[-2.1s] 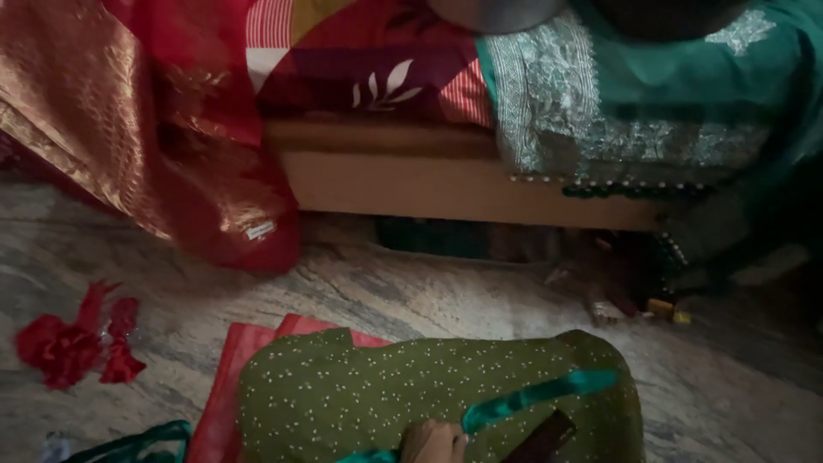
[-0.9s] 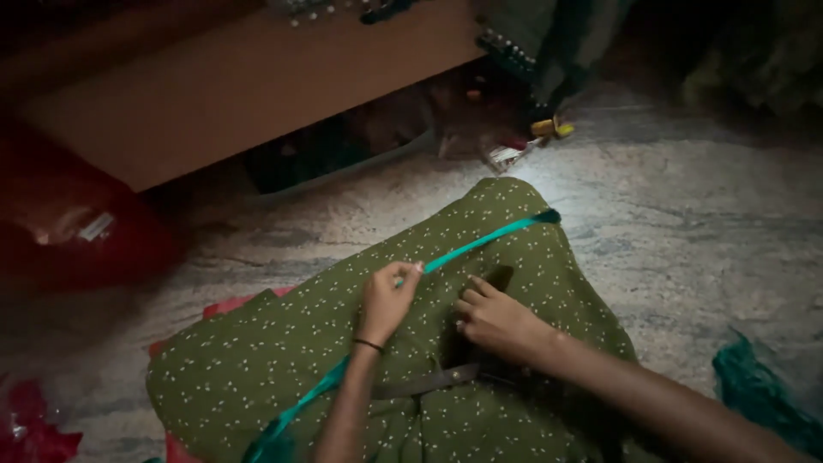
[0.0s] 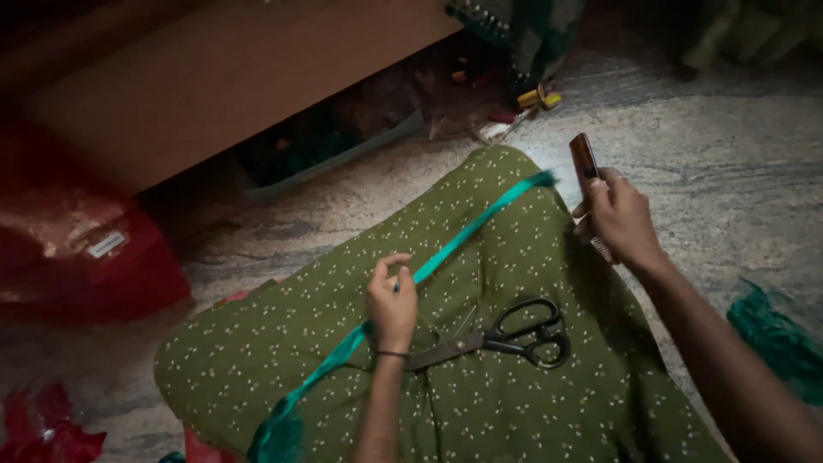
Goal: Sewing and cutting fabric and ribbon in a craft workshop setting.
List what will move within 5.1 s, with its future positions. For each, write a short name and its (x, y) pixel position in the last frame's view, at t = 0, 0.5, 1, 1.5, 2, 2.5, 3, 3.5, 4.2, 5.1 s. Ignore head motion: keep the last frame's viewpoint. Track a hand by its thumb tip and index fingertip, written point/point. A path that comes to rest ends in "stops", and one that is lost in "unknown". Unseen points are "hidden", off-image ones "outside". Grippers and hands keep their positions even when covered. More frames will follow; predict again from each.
teal silk thread bundle: (418, 275) (416, 289) (415, 302) (415, 301) (415, 297) (376, 279) (328, 268) (261, 268) (257, 340) (252, 376)
brown comb: (593, 190) (546, 191) (550, 209) (574, 167) (615, 241) (615, 290) hidden hidden hidden hidden
left hand: (403, 273)/(404, 263) (401, 285)/(402, 277) (401, 296)/(403, 288) (403, 311)/(400, 297) (401, 306)/(398, 295) (384, 257)/(373, 257) (327, 233)/(307, 240) (237, 249)/(219, 245) (207, 347)/(195, 339) (389, 275)/(388, 263)
right hand: (569, 201)/(565, 184) (543, 219)/(537, 197) (564, 205)/(553, 183) (567, 191)/(557, 169) (606, 220)/(616, 232) (413, 266)/(396, 245) (376, 244)/(361, 235) (422, 243)/(428, 253) (437, 240)/(438, 246) (397, 283)/(406, 291)

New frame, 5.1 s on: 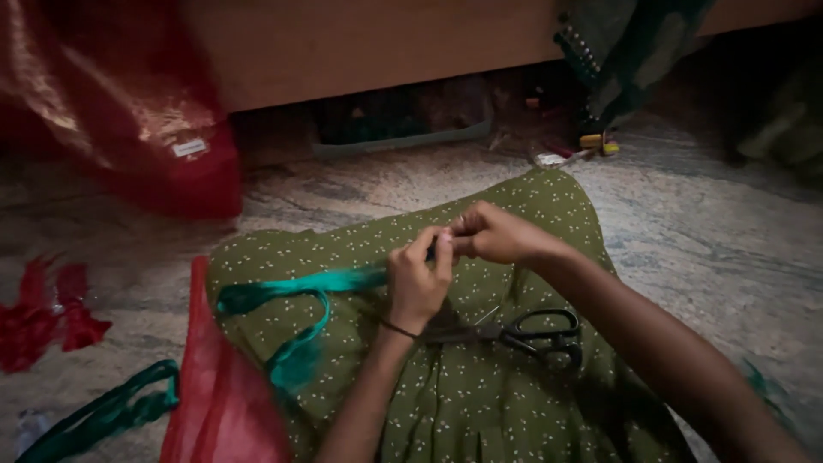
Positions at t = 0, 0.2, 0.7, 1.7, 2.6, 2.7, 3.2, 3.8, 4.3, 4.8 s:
teal silk thread bundle: (302, 284) (304, 286) (311, 286) (283, 290) (259, 306) (259, 303) (257, 303) (255, 301) (251, 307) (250, 301)
black-handled scissors: (499, 333) (499, 333) (499, 333) (504, 339) (499, 300) (495, 296) (478, 285) (471, 281) (483, 282) (499, 353)
left hand: (447, 235)/(446, 227) (458, 242)/(450, 239) (462, 279)/(455, 269) (416, 247)/(420, 242) (379, 236)/(382, 233) (376, 235)/(378, 232) (376, 239)/(376, 234) (363, 240)/(365, 237) stops
right hand: (447, 247)/(451, 258) (461, 257)/(463, 265) (473, 267)/(469, 271) (553, 360)/(534, 330) (507, 353)/(519, 320) (499, 348)/(515, 319) (484, 332)/(504, 307) (479, 324)/(495, 312) (496, 324)/(505, 310) (542, 390)/(545, 359)

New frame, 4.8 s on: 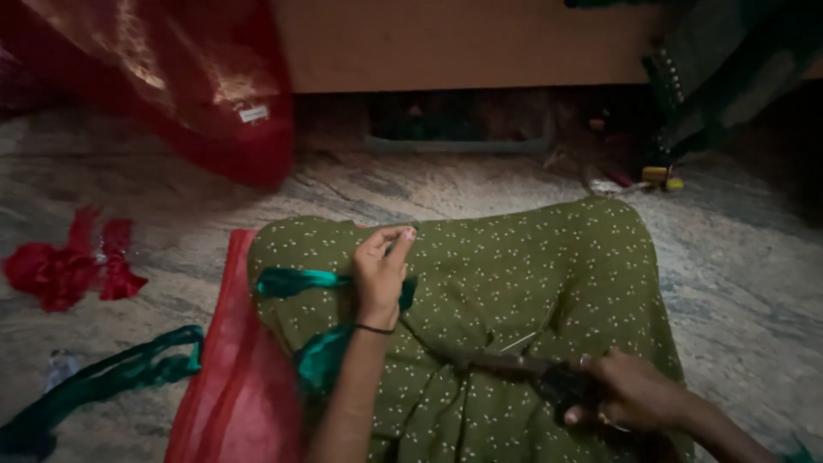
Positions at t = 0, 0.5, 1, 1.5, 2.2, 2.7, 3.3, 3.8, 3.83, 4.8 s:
teal silk thread bundle: (293, 280) (301, 282) (303, 277) (304, 275) (316, 288) (323, 290) (319, 269) (319, 273) (318, 271) (331, 268)
long sewing needle: (518, 342) (518, 342) hidden hidden hidden hidden (504, 246) stops
left hand: (409, 235)/(412, 233) (427, 254)/(429, 251) (437, 259)/(439, 257) (438, 268)/(440, 264) (445, 272)/(448, 269) (452, 275)/(451, 274) (478, 251)/(480, 251) (485, 258)/(491, 255) (483, 258)/(490, 255) (482, 250)/(486, 251)
right hand: (573, 416)/(578, 383) (560, 329)/(556, 324) (533, 336)/(537, 335) (533, 338)/(539, 337) (648, 179)/(645, 177) (641, 165)/(643, 152) (513, 253)/(508, 242) (522, 254)/(524, 256) (520, 254)/(522, 256) (509, 255)/(516, 261)

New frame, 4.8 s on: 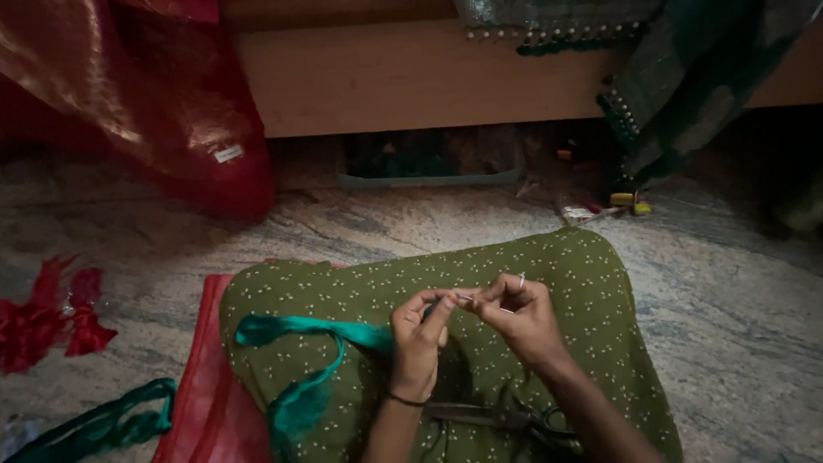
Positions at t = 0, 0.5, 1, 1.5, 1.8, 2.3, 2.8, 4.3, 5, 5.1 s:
teal silk thread bundle: (296, 325) (296, 324) (293, 325) (298, 325) (292, 328) (291, 329) (305, 325) (325, 325) stops
long sewing needle: (471, 298) (454, 291) (454, 305) (464, 346) hidden hidden hidden hidden (490, 294) (492, 292)
left hand: (450, 299)/(455, 298) (439, 293)/(446, 291) (434, 296)/(440, 297) (449, 317)/(454, 320) (441, 303)/(442, 311) (467, 306)/(467, 301) (471, 302)/(470, 300) (493, 318)/(477, 306) (473, 285)/(460, 269) (472, 289)/(459, 274)
right hand: (477, 302)/(484, 309) (469, 298)/(473, 304) (464, 309)/(457, 302) (463, 324)/(455, 313) (459, 308)/(457, 302) (475, 303)/(470, 311) (485, 299)/(480, 303) (490, 301)/(487, 307) stops

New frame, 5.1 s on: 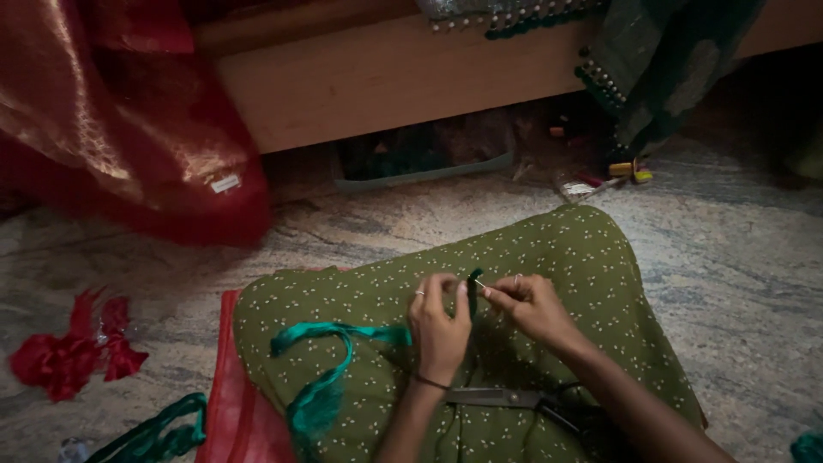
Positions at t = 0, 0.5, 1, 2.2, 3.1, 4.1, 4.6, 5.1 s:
teal silk thread bundle: (324, 329) (328, 333) (335, 331) (523, 274) (529, 277) (524, 268) (523, 261) (514, 204)
long sewing needle: (482, 286) (476, 294) (485, 276) (620, 229) (632, 227) (598, 203) (572, 120) (499, 106)
left hand: (459, 284)/(446, 271) (465, 288)/(463, 285) (455, 291)/(460, 292) (412, 326)/(412, 327) (434, 329)/(430, 328) (511, 239)/(509, 214) (550, 162)/(548, 150) (496, 111)/(498, 106)
right hand: (487, 295)/(483, 302) (485, 302)/(482, 296) (493, 286)/(489, 278) (622, 236)/(626, 230) (636, 229)/(639, 226) (620, 193)/(604, 190) (556, 150)/(544, 139) (519, 182)/(511, 177)

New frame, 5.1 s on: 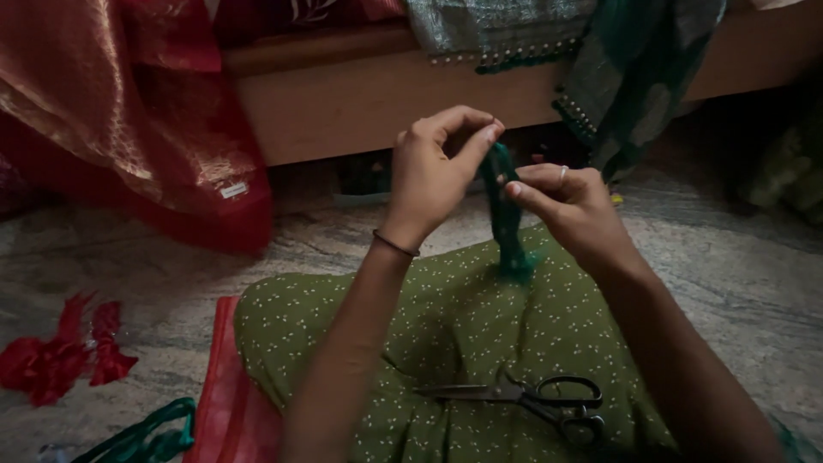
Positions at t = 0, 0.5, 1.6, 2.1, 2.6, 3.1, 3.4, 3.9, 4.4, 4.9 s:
teal silk thread bundle: (507, 212) (488, 209) (500, 205) (619, 169) (543, 281) (526, 291) (523, 289) stops
brown comb: hidden hidden (649, 391) (627, 373) (605, 339) (574, 293) (603, 283) (603, 261) (567, 255) (606, 244)
long sewing needle: (496, 126) hidden (451, 86) (445, 177) (441, 245) (437, 297) (433, 307) hidden hidden hidden
left hand: (493, 130)/(495, 125) (456, 119)/(462, 121) (462, 116)/(471, 114) (648, 60)/(662, 57) (470, 291)/(480, 287) (436, 308)/(435, 299) (435, 312)/(433, 312) (432, 317)/(427, 320) stops
right hand: (511, 193)/(504, 188) (515, 218)/(501, 210) (634, 326)/(628, 327) (631, 390)/(638, 383) (643, 380)/(652, 377) (600, 311)/(591, 286) (609, 287)/(609, 274) (611, 272)/(605, 242) (597, 266)/(592, 241) (598, 253)/(600, 239)

